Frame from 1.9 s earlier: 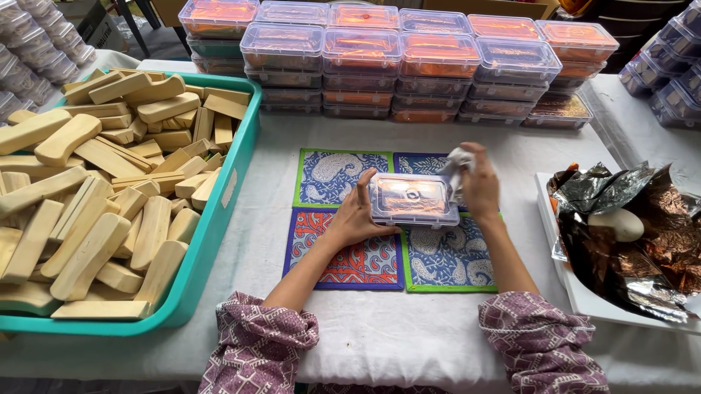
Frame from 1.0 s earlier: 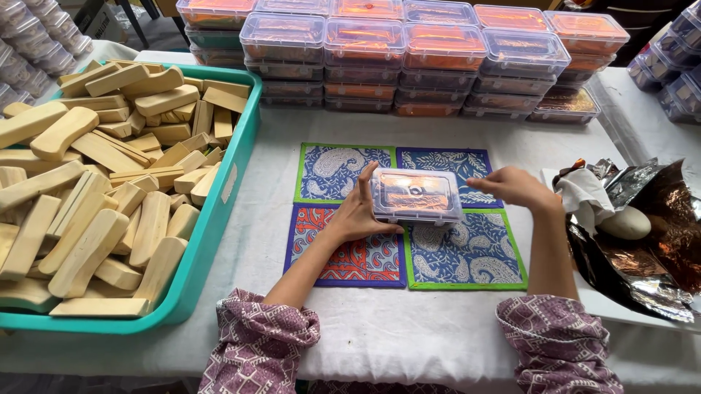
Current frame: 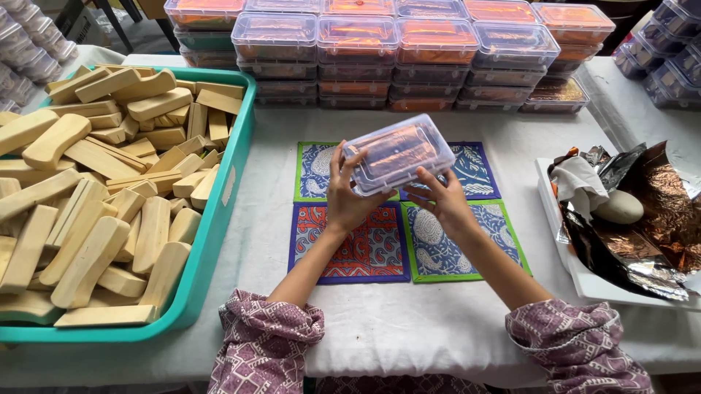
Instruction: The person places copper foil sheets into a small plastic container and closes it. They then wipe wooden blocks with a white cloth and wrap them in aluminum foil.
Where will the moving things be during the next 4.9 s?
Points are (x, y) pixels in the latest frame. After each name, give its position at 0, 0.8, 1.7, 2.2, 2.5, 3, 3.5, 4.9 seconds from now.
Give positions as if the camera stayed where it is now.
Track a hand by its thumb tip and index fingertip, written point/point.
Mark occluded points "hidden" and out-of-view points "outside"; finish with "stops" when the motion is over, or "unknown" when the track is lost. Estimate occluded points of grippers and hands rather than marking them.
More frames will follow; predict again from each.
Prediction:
clear plastic container with copper foil: (398, 154) (634, 54) (572, 94) (567, 85) stops
left hand: (394, 193)/(364, 148) (403, 205)/(394, 161) (401, 202)/(396, 169) (399, 204)/(393, 172) (399, 205)/(392, 174) (400, 204)/(393, 175) (401, 205)/(394, 179) (369, 195)/(366, 176)
right hand: (422, 173)/(426, 164) (650, 66)/(676, 83) (582, 100)/(579, 103) (560, 90)/(563, 97) (610, 88)/(612, 94) (606, 89)/(591, 94) (607, 87)/(622, 90) (368, 213)/(370, 185)

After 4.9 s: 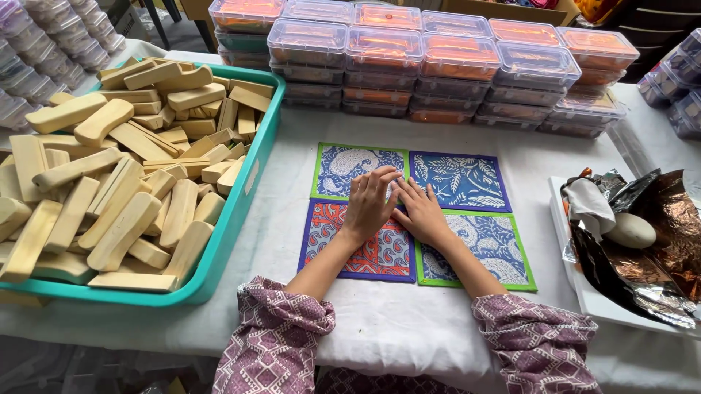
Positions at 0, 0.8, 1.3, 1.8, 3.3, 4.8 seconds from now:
white cloth: (589, 207) (589, 207) (589, 207) (589, 207) (480, 126) (473, 135)
grooved wooden block: (179, 166) (198, 152) (394, 204) (401, 215) (418, 211) (418, 211)
grooved wooden block: hidden hidden hidden hidden (413, 140) (403, 150)
left hand: (398, 191)/(398, 172) (195, 163)/(194, 149) (404, 193)/(394, 174) (206, 144)/(195, 141) (406, 120)/(405, 120) (428, 149)/(414, 144)
right hand: (391, 211)/(396, 185) (389, 210)/(397, 183) (422, 194)/(426, 163) (388, 221)/(393, 203) (507, 103)/(506, 99) (495, 118)/(480, 113)

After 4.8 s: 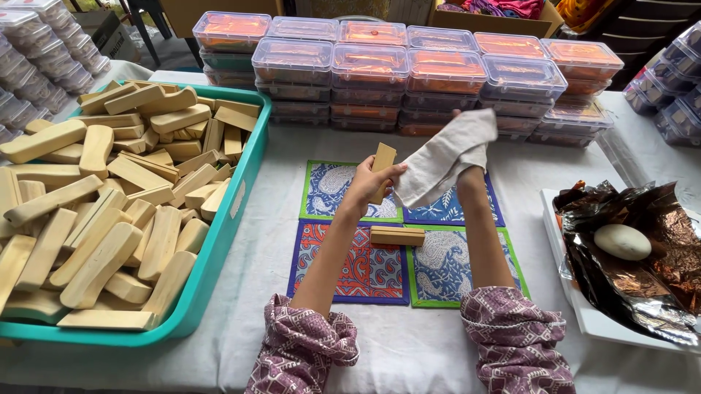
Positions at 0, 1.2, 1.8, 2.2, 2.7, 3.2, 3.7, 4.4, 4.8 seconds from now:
white cloth: (447, 156) (411, 187) (413, 169) (419, 160) (417, 150) (431, 133) (447, 136) (432, 149) (442, 136)
grooved wooden block: (381, 171) (387, 156) (370, 155) (370, 153) (404, 148) (429, 155) (435, 168) (403, 138) (420, 148)
left hand: (406, 169)/(392, 163) (402, 157)/(394, 151) (394, 168)/(379, 137) (387, 147)/(353, 138) (412, 147)/(393, 134) (437, 175)/(428, 138) (436, 173)/(425, 158) (417, 166)/(385, 107) (425, 161)/(423, 129)
right hand: (468, 133)/(453, 128) (399, 171)/(406, 133) (447, 148)/(443, 119) (423, 149)/(425, 145) (436, 133)/(413, 132) (456, 131)/(435, 124) (453, 130)/(425, 134) (436, 141)/(418, 146) (452, 129)/(433, 127)

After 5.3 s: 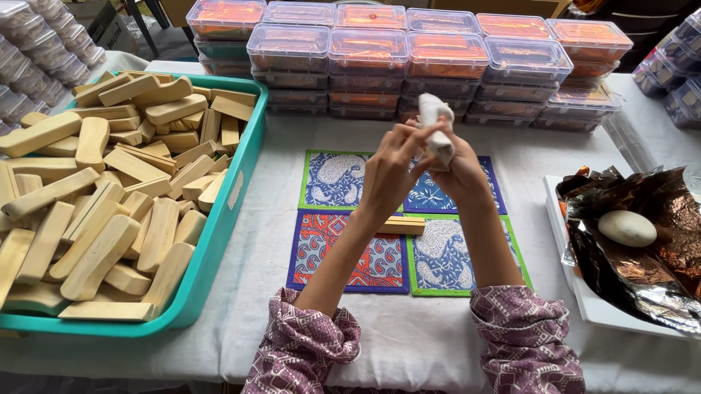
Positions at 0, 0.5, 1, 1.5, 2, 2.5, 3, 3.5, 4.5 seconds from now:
white cloth: (436, 129) (461, 121) (414, 138) (425, 144) (402, 153) (442, 126) (467, 127) (429, 134) (416, 146)
grooved wooden block: (423, 135) (427, 133) (396, 108) (411, 150) (386, 136) (405, 134) (444, 151) (407, 125) (413, 116)
left hand: (436, 170)/(443, 132) (408, 143)/(394, 99) (412, 150)/(376, 93) (416, 151)/(407, 116) (384, 131)/(379, 122) (383, 126)/(379, 115) (426, 170)/(432, 144) (429, 174)/(387, 96) (418, 158)/(392, 101)
right hand: (453, 119)/(425, 116) (463, 118)/(449, 115) (420, 130)/(407, 120) (430, 132)/(408, 146) (398, 166)/(402, 123) (456, 114)/(438, 121) (475, 111)/(461, 108) (431, 122)/(416, 123) (419, 134)/(407, 133)

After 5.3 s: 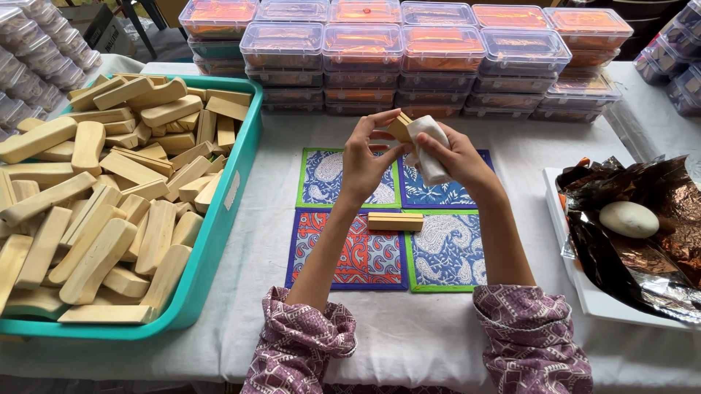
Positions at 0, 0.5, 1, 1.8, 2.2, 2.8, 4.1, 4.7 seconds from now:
white cloth: (428, 147) (423, 151) (418, 158) (453, 134) (454, 132) (439, 151) (430, 144) (431, 144)
grooved wooden block: (395, 222) (395, 222) (401, 210) (442, 154) (443, 151) (413, 144) (411, 130) (421, 136)
grooved wooden block: (403, 130) (413, 175) (423, 220) stops
left hand: (412, 148)/(397, 109) (433, 213)/(407, 146) (391, 220)/(399, 202) (435, 174)/(450, 138) (440, 185)/(437, 116) (415, 171)/(414, 111) (433, 173)/(390, 91) (437, 181)/(415, 101)
right hand: (427, 132)/(416, 133) (422, 135)/(422, 138) (414, 153)/(411, 154) (464, 109)/(439, 112) (466, 106)/(440, 107) (428, 142)/(417, 143) (430, 122)/(412, 130) (436, 121)/(419, 116)

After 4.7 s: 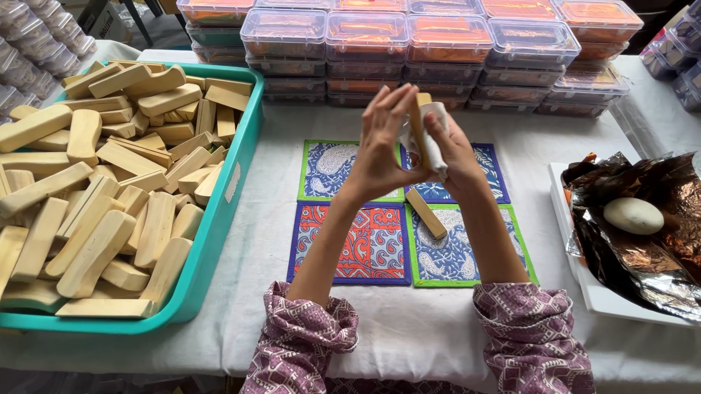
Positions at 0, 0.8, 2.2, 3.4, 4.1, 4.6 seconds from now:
white cloth: (432, 137) (473, 120) (459, 127) (253, 175) (268, 180) (268, 180)
grooved wooden block: (422, 129) (458, 153) (393, 205) (394, 209) (393, 191) (405, 171)
grooved wooden block: (426, 213) (426, 213) (426, 213) (425, 217) (422, 175) (424, 162)
left hand: (437, 175)/(416, 93) (451, 176)/(451, 153) (409, 195)/(385, 175) (302, 162)/(294, 149) (396, 188)/(396, 164) (402, 171)/(400, 143)
right hand: (437, 113)/(420, 108) (479, 99)/(467, 101) (467, 100)/(465, 88) (411, 204)/(416, 178) (422, 169)/(416, 143) (432, 148)/(421, 127)

